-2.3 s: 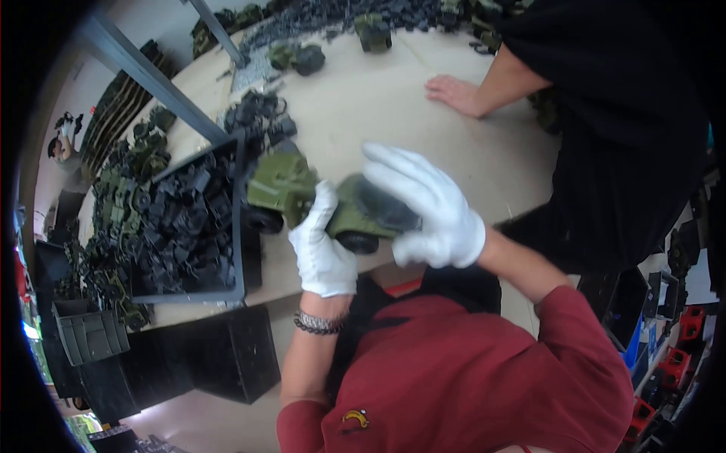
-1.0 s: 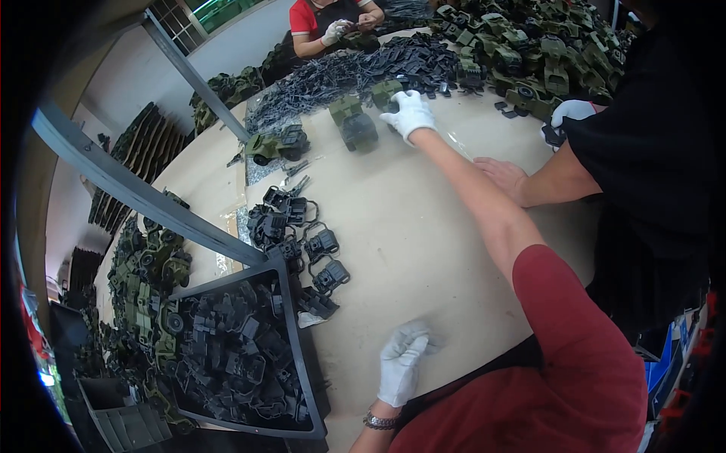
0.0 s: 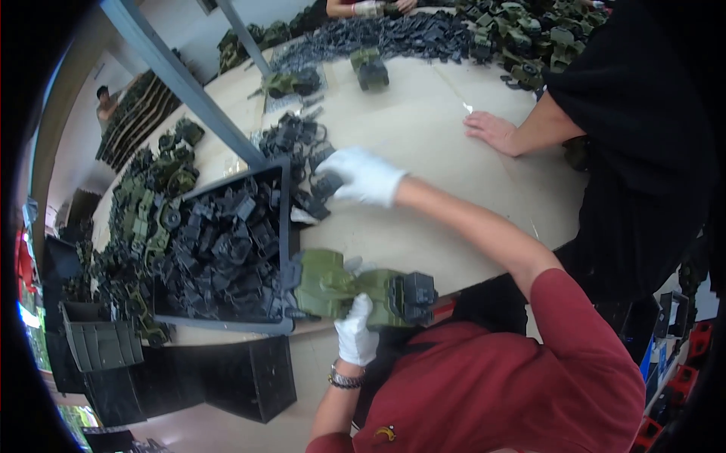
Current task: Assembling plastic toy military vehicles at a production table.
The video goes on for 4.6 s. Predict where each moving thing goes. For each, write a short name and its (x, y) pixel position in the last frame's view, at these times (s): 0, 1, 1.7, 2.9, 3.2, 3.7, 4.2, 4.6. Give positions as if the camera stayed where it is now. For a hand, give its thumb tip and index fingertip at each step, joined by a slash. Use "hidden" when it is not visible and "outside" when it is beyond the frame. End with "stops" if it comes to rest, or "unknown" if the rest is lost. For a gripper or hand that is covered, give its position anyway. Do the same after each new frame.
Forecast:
green toy quad bike without handlebars: (357, 292) (338, 270) (340, 250) (389, 177) (389, 57) (417, 59) stops
black plastic cargo rack: (326, 185) (410, 197) (426, 243) (486, 206) (477, 208) (382, 124) hidden hidden
left hand: (360, 295)/(347, 270) (341, 268)/(340, 249) (358, 251)/(345, 228) (392, 148)/(402, 153) (384, 71)/(370, 78) (380, 253)/(376, 249) (399, 269)/(393, 262) (396, 268)/(391, 262)
right hand: (335, 193)/(324, 173) (408, 220)/(403, 186) (432, 266)/(414, 211) (492, 199)/(486, 182) (478, 209)/(473, 188) (373, 137)/(371, 106) (286, 94)/(280, 77) (314, 86)/(312, 76)

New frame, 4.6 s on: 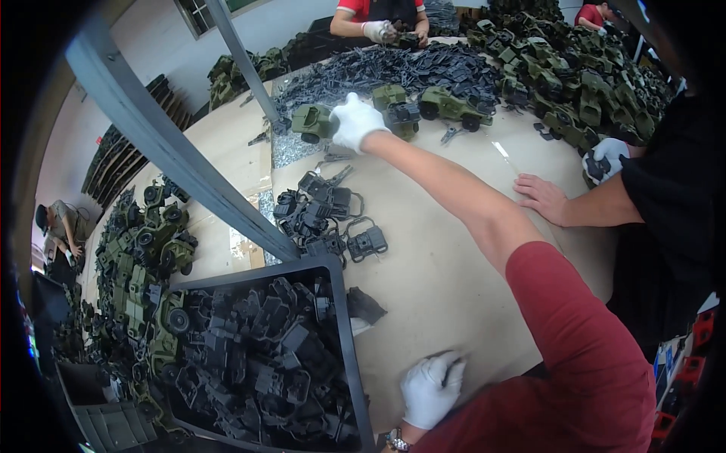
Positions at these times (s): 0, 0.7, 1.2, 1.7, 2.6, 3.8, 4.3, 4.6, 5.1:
green toy quad bike: (327, 125) (486, 362) (419, 398) (432, 382) (449, 382) (530, 356) (51, 292) hidden hidden
black plastic cargo rack: hidden (551, 366) (514, 308) (513, 296) (519, 379) (576, 331) hidden hidden hidden
left hand: (461, 362)/(456, 357) (466, 379)/(500, 370) (442, 400)/(418, 388) (415, 391)/(426, 349) (460, 385)/(444, 360) (512, 335)/(541, 315) unknown
right hand: (340, 135)/(335, 121) (548, 369)/(515, 341) (507, 305)/(502, 293) (507, 311)/(509, 268) (522, 396)/(508, 364) (585, 390)/(594, 322) (570, 346)/(563, 295) (514, 349)/(512, 330) (494, 349)/(490, 333)

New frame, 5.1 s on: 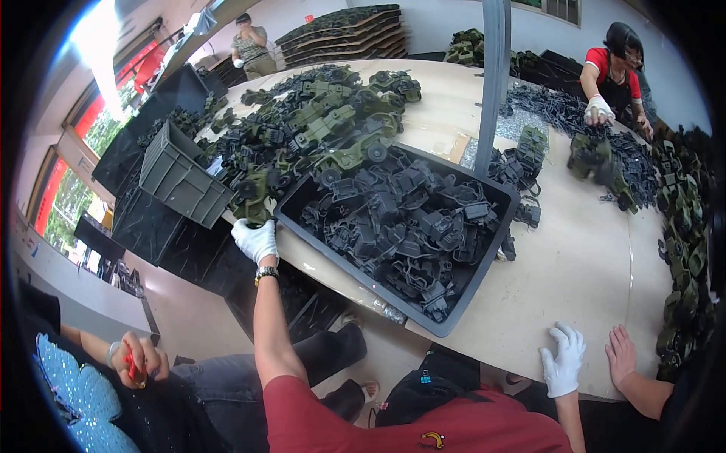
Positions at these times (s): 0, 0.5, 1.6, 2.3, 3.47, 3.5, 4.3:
green toy quad bike: (590, 156) (590, 156) (522, 308) (490, 320) (518, 314) (520, 316) (559, 318)
black plastic cargo rack: (507, 246) (507, 246) (507, 246) (562, 301) (560, 349) (561, 349) (591, 318)
left hand: (269, 219)/(250, 221) (249, 100)/(237, 91) (537, 325)/(534, 302) (490, 319)/(495, 303) (531, 315)/(525, 297) (531, 315)/(526, 297) (554, 293)/(570, 295)
right hand: (545, 353)/(555, 333) (562, 320)/(576, 297) (552, 321)/(558, 299) (559, 286)/(554, 282) (549, 365)/(564, 325) (549, 366)/(564, 326) (580, 355)/(600, 320)

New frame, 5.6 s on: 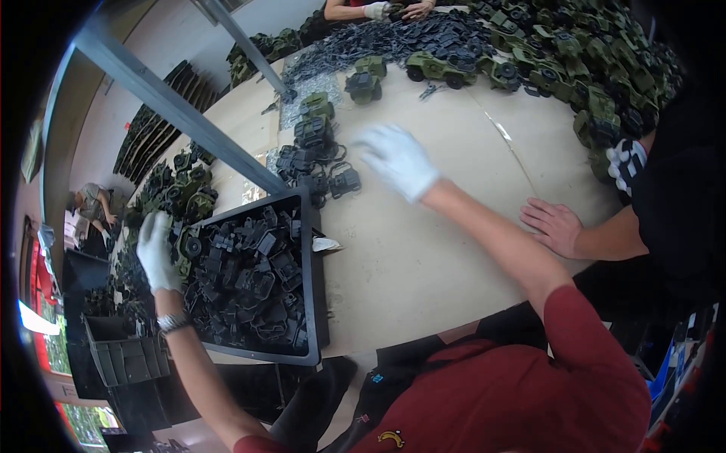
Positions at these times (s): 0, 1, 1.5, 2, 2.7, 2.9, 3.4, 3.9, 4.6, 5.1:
green toy quad bike: (181, 238) (174, 280) (174, 280) (180, 277) (173, 263) (163, 276) (147, 294) (152, 281) (173, 292) hidden
green toy quad bike: (315, 119) (312, 88) stops
left hand: (162, 214)/(156, 212) (212, 306)/(191, 306) (205, 307)/(187, 307) (182, 307)/(184, 308) (188, 283)/(175, 294) (181, 293)/(169, 307) (175, 307)/(157, 325) (180, 316)/(173, 314) (163, 320)/(159, 309) (167, 323)/(162, 321)
right hand: (366, 158)/(354, 145) (348, 99)/(340, 96) (362, 135)/(361, 135) (371, 136)/(370, 137) (370, 137)/(368, 138) (372, 136)/(370, 137) (372, 136)/(370, 137) (368, 137)/(366, 137) (368, 139)/(366, 138) (368, 146)/(371, 143)

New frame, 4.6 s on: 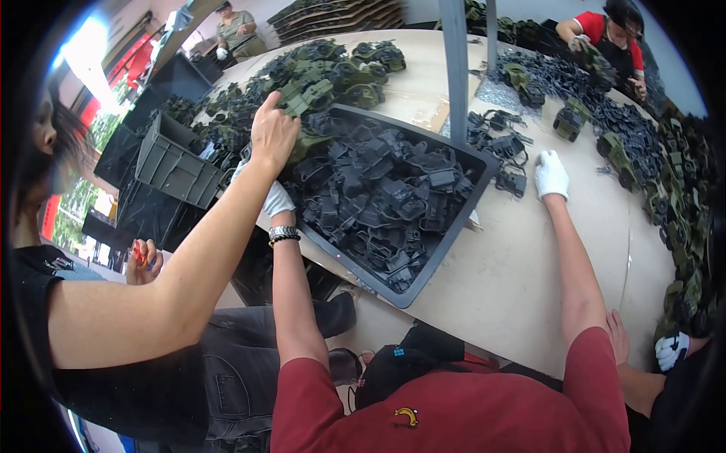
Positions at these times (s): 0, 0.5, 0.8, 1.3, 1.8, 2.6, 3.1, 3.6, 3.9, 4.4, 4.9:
green toy quad bike: hidden (552, 115) (552, 115) (553, 109) (524, 296) (498, 281) (508, 278) (515, 282) (536, 281) (554, 314) (397, 93)
black plastic cargo rack: (510, 181) (510, 181) (510, 181) (510, 181) (510, 181) (551, 245) (546, 325) (547, 330) (561, 334) (589, 319) (448, 93)
left hand: (257, 158)/(260, 147) (251, 164)/(248, 159) (257, 179)/(251, 168) (320, 244)/(310, 239) (469, 255)/(540, 287) (496, 271)/(515, 250) (518, 285)/(521, 265) (527, 295)/(528, 270) (547, 301)/(545, 278) (555, 285)/(580, 296) (388, 58)/(411, 79)
right hand: (542, 163)/(540, 161) (543, 170)/(545, 169) (571, 149)/(576, 138) (559, 121)/(574, 104) (564, 290)/(544, 239) (542, 253)/(551, 234) (527, 340)/(550, 295) (526, 347)/(553, 304) (535, 351)/(564, 305) (558, 354)/(597, 326) (577, 180)/(587, 168)

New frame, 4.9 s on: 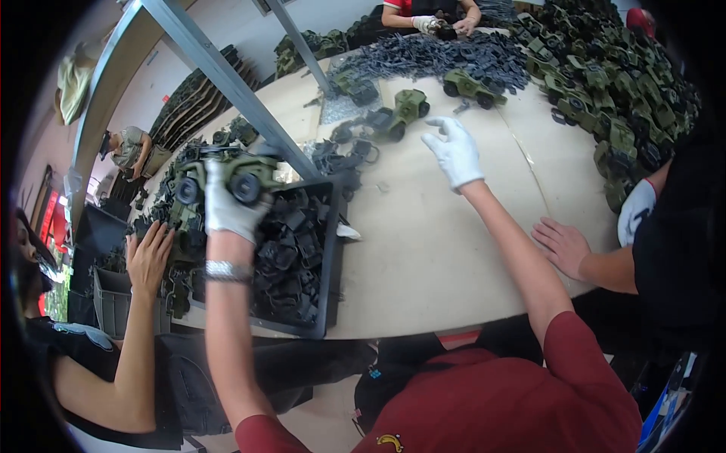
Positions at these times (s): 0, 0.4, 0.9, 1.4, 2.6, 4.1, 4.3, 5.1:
green toy quad bike: (355, 87) (355, 87) (355, 87) (355, 87) (355, 87) (359, 92) (380, 90) (442, 237)
green toy quad bike without handlebars: (398, 114) (403, 110) (420, 135) (424, 213) (471, 9) hidden hidden hidden
green toy quad bike: hidden hidden hidden hidden hidden (455, 191) (455, 191) (483, 203)
left hand: (208, 158)/(239, 158) (247, 175)/(245, 172) (394, 278)/(381, 245) (413, 276)/(374, 232) (414, 294)/(408, 279) (417, 305)/(415, 297) (410, 305)/(408, 298) (465, 282)/(417, 236)
right hand: (423, 139)/(430, 122) (376, 133)/(376, 107) (416, 179)/(409, 164) (430, 291)/(438, 263) (472, 25)/(470, 3) (354, 91)/(359, 84) (377, 79)/(379, 74) (476, 214)/(480, 209)

